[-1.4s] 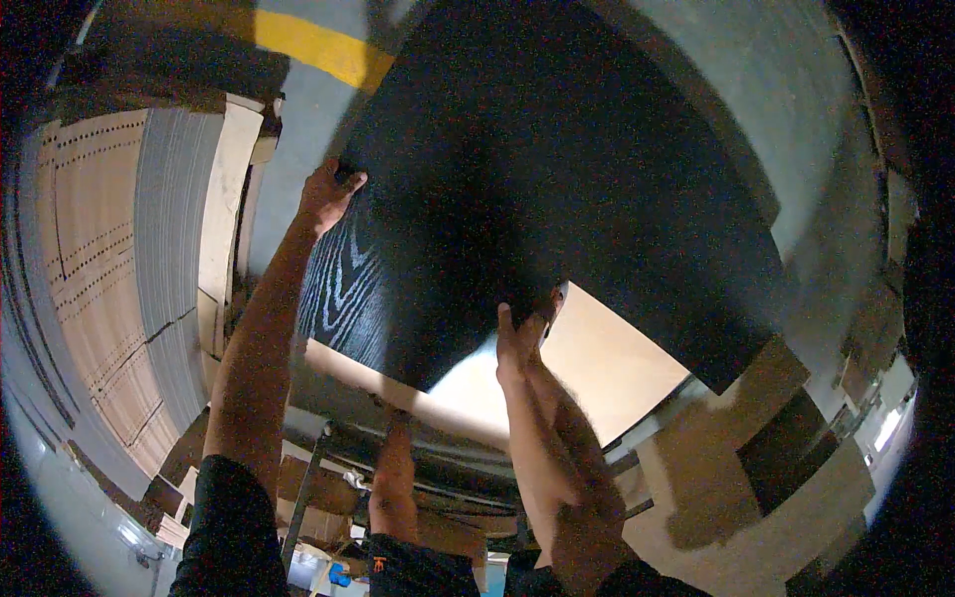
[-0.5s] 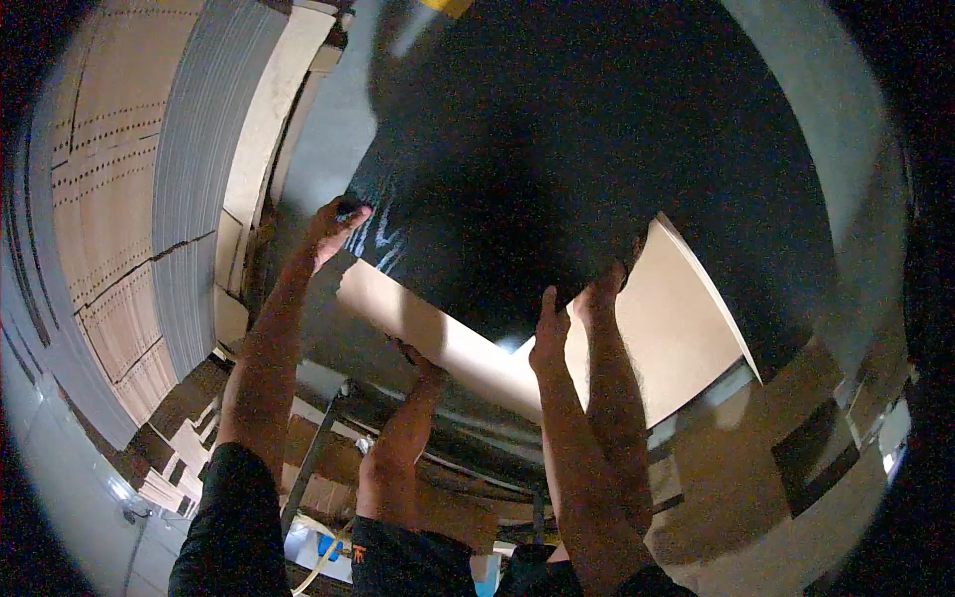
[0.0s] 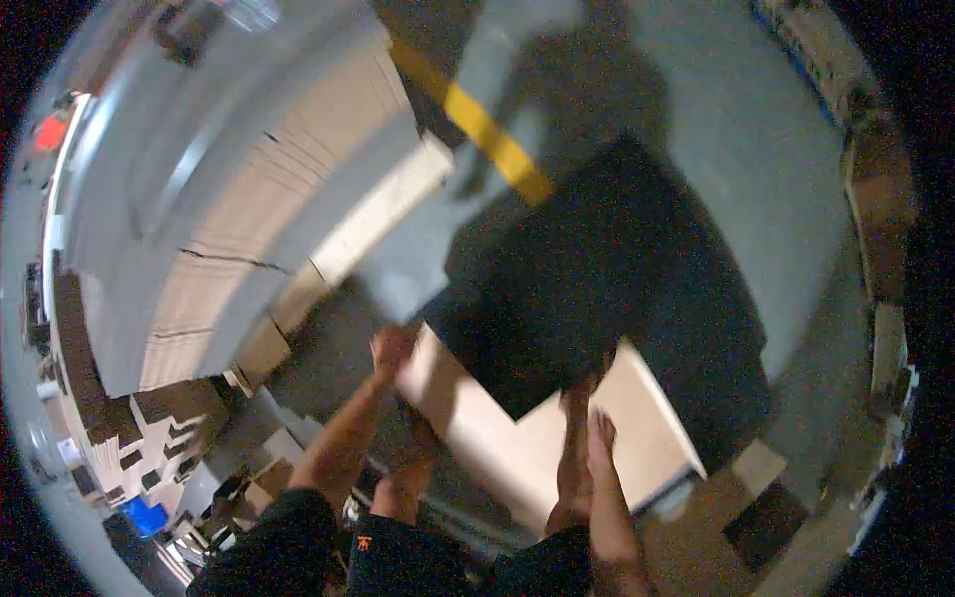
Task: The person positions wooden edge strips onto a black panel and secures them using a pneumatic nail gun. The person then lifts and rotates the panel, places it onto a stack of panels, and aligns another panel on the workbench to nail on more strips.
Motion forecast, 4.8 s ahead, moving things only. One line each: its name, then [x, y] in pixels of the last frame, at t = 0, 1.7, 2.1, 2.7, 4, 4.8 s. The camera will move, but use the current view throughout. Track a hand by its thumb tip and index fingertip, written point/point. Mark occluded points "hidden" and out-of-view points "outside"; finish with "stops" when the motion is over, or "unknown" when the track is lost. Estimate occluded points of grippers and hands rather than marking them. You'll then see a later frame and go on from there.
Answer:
right hand: [562, 408]/[558, 410] [596, 592]/[591, 586] outside unknown

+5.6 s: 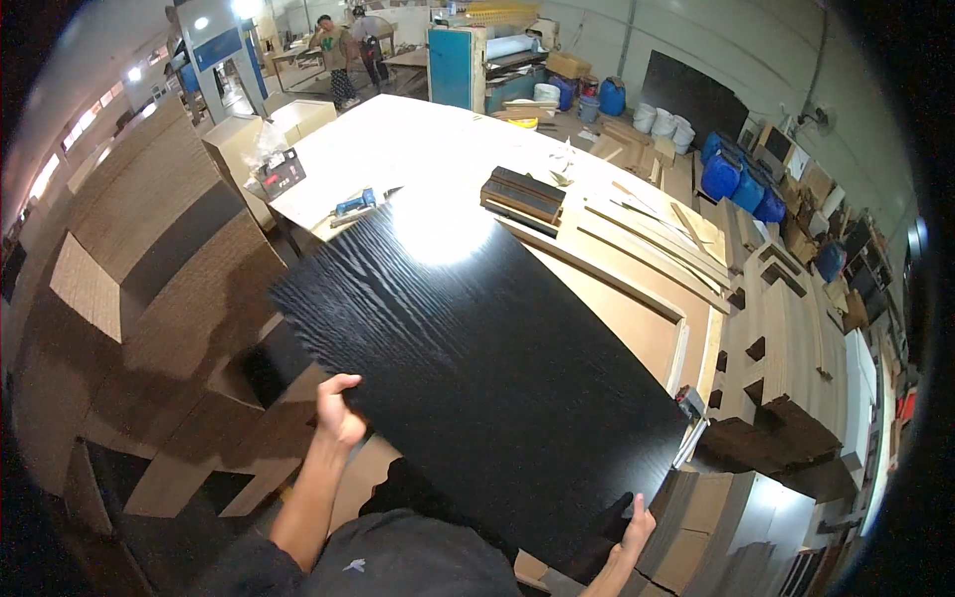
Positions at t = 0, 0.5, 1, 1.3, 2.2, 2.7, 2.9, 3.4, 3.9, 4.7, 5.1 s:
black wood-grain panel: [485, 381] [534, 352] [531, 345] [532, 331] [535, 331] [525, 368] [552, 341] [554, 318] [550, 286] [524, 370] [517, 373]
left hand: [352, 378]/[369, 362] [437, 343]/[459, 349] [452, 348]/[461, 374] [442, 349]/[435, 349] [448, 284]/[440, 262] [428, 280]/[409, 272] [431, 273]/[411, 270] [442, 246]/[426, 249] [391, 227]/[403, 230] [366, 345]/[382, 348] [389, 340]/[398, 353]
right hand: [638, 496]/[630, 499] [669, 424]/[666, 440] [663, 393]/[661, 409] [653, 387]/[657, 395] [563, 354]/[584, 340] [662, 374]/[662, 377] [653, 362]/[653, 368] [665, 345]/[668, 355] [723, 370]/[717, 367] [636, 468]/[628, 458] [630, 484]/[618, 466]

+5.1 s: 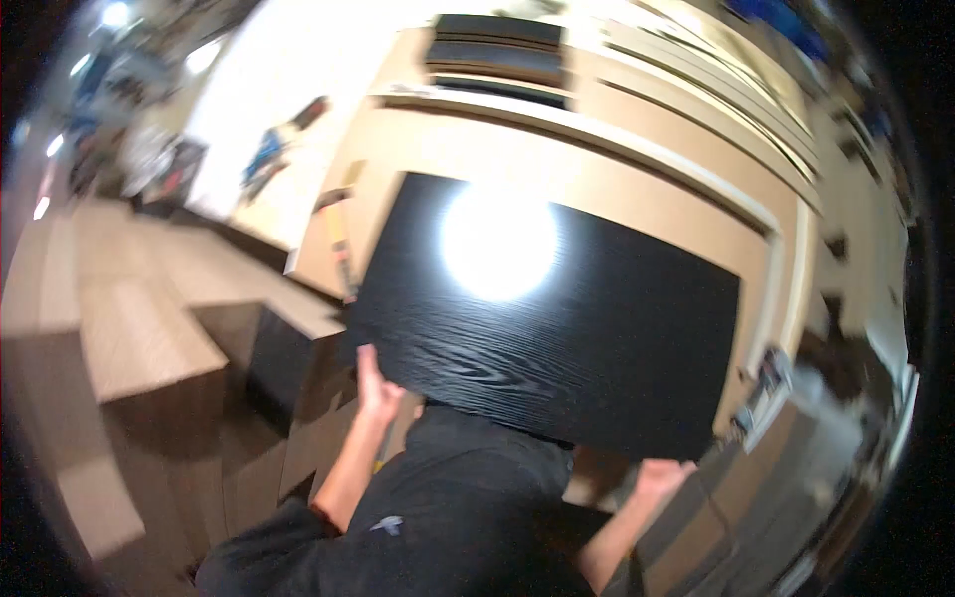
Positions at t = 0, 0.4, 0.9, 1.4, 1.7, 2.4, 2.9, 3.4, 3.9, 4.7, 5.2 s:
black wood-grain panel: [545, 321] [547, 300] [570, 258] [576, 264] [585, 268] [580, 262] [586, 268] [579, 263] stops
long black-faced wooden strip: [724, 127] [724, 127] [724, 127] [724, 127] [724, 127] [724, 127] [724, 127] [724, 127] [724, 127] [724, 127] [710, 102]
left hand: [358, 345]/[381, 340] [399, 339]/[409, 369] [412, 292]/[409, 320] [426, 292]/[425, 316] [399, 278]/[377, 271] [425, 261]/[394, 231] [438, 279]/[389, 235] [460, 279]/[407, 235] [473, 255]/[419, 221] [426, 68]/[412, 68] [425, 165]/[420, 153]
right hand: [692, 456]/[680, 428] [673, 426]/[667, 430] [673, 395]/[666, 416] [706, 379]/[712, 386] [683, 384]/[691, 399] [693, 397]/[688, 398] [740, 195]/[747, 188] [694, 146]/[700, 117] [588, 108]/[601, 102] [549, 85]/[561, 92] [698, 90]/[695, 67]

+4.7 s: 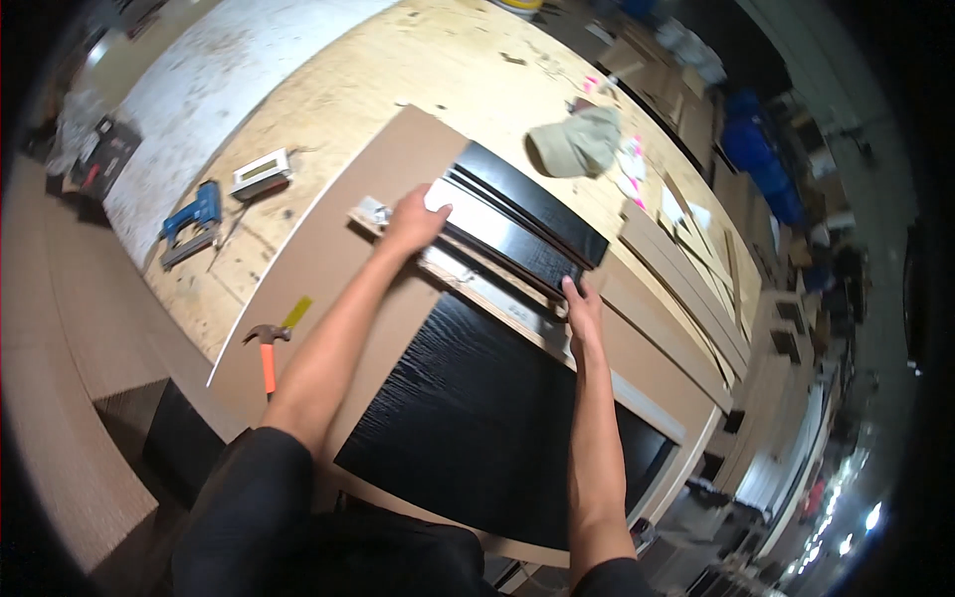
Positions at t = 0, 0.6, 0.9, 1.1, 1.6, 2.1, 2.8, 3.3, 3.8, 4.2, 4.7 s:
long black-faced wooden strip: [675, 328] [695, 346] [814, 464] [727, 489] [564, 443] [572, 397] [589, 399] [591, 401] [580, 403] [573, 399] [565, 397]
gray and red pneumatic nail gun: [642, 534] [642, 534] [642, 534] [642, 534] [642, 534] [642, 534] [642, 534] [641, 552] [625, 551] [695, 539] [688, 497]
left hand: [454, 208]/[434, 187] [414, 367]/[412, 344] [486, 421]/[491, 391] [627, 549]/[677, 511] [516, 452]/[532, 413] [531, 402]/[548, 369] [550, 395]/[576, 382] [613, 434]/[631, 422] [611, 443]/[629, 428] [620, 453]/[634, 429] [621, 450]/[636, 432]
right hand: [566, 280]/[571, 279] [695, 346]/[707, 323] unknown

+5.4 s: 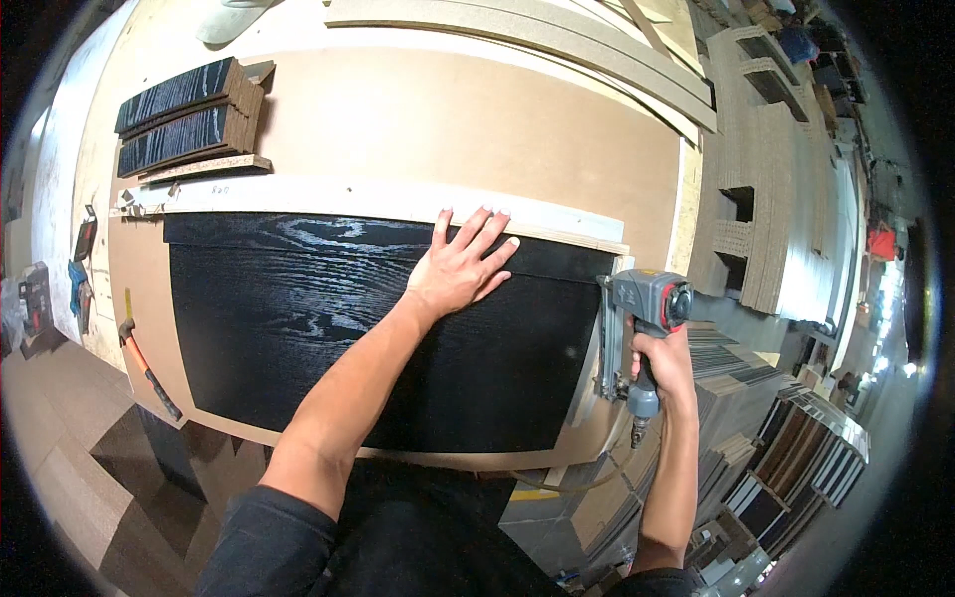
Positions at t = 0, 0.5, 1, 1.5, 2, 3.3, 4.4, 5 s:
long black-faced wooden strip: [391, 237] [387, 230] [383, 222] [373, 226] [374, 224] [392, 225] [380, 210] [388, 213]
gray and red pneumatic nail gun: [643, 325] [643, 322] [622, 315] [576, 304] [569, 302] [461, 282] [333, 257] [323, 254]
right hand: [636, 343]/[633, 324] [637, 342]/[633, 328] [616, 334]/[613, 322] [564, 332]/[560, 310] [558, 331]/[557, 311] [447, 318]/[445, 289] [320, 296]/[318, 270] [307, 290]/[310, 271]

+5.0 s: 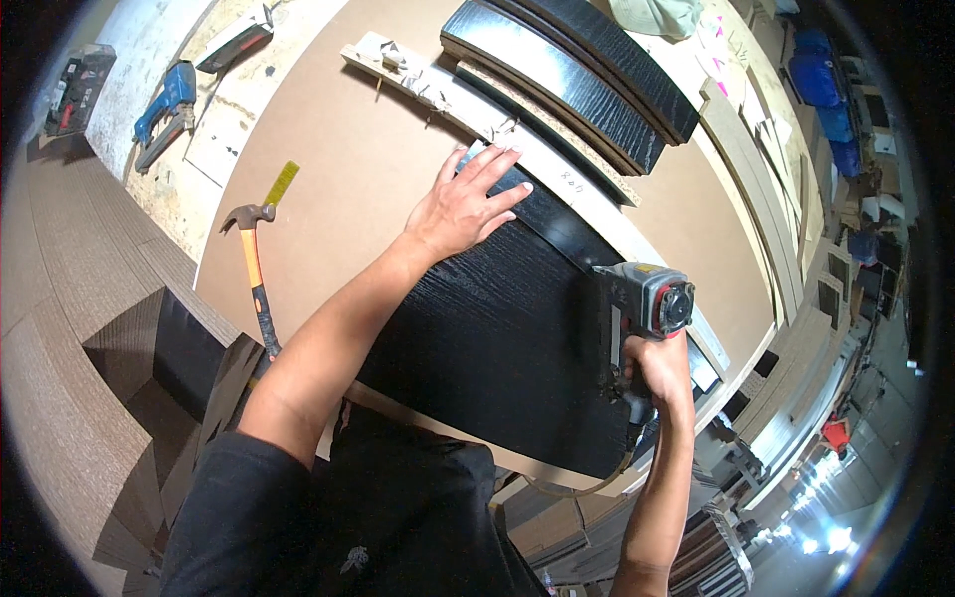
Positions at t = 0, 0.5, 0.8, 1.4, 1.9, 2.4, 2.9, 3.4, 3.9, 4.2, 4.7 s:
black wood-grain panel: [500, 340] [500, 340] [500, 340] [500, 340] [500, 340] [500, 340] [500, 340] [500, 340] [500, 340] [525, 326] [509, 320]
long black-faced wooden strip: [585, 251] [592, 243] [574, 216] [550, 179] [547, 179] [546, 177] [558, 189] [599, 256] [599, 256] [592, 265] [563, 253]
gray and red pneumatic nail gun: [642, 319] [632, 310] [571, 240] [544, 210] [536, 209] [536, 207] [546, 244] [614, 475] [673, 462] [678, 437] [687, 447]
left hand: [507, 216]/[528, 189] [481, 190]/[479, 157] [475, 171]/[474, 160] [479, 169]/[476, 164] [477, 169]/[475, 166] [478, 166]/[476, 163] [475, 163]/[476, 157] [446, 142]/[442, 140] [438, 125]/[406, 113] [414, 133]/[375, 122] [343, 114]/[317, 113]
right hand: [629, 345]/[631, 328] [620, 335]/[620, 314] [573, 280]/[571, 250] [555, 257]/[551, 224] [550, 256]/[545, 225] [550, 251]/[547, 233] [551, 274]/[553, 275] [604, 480]/[615, 464] [661, 457]/[677, 454] [664, 432]/[685, 435] [679, 372]/[682, 370]

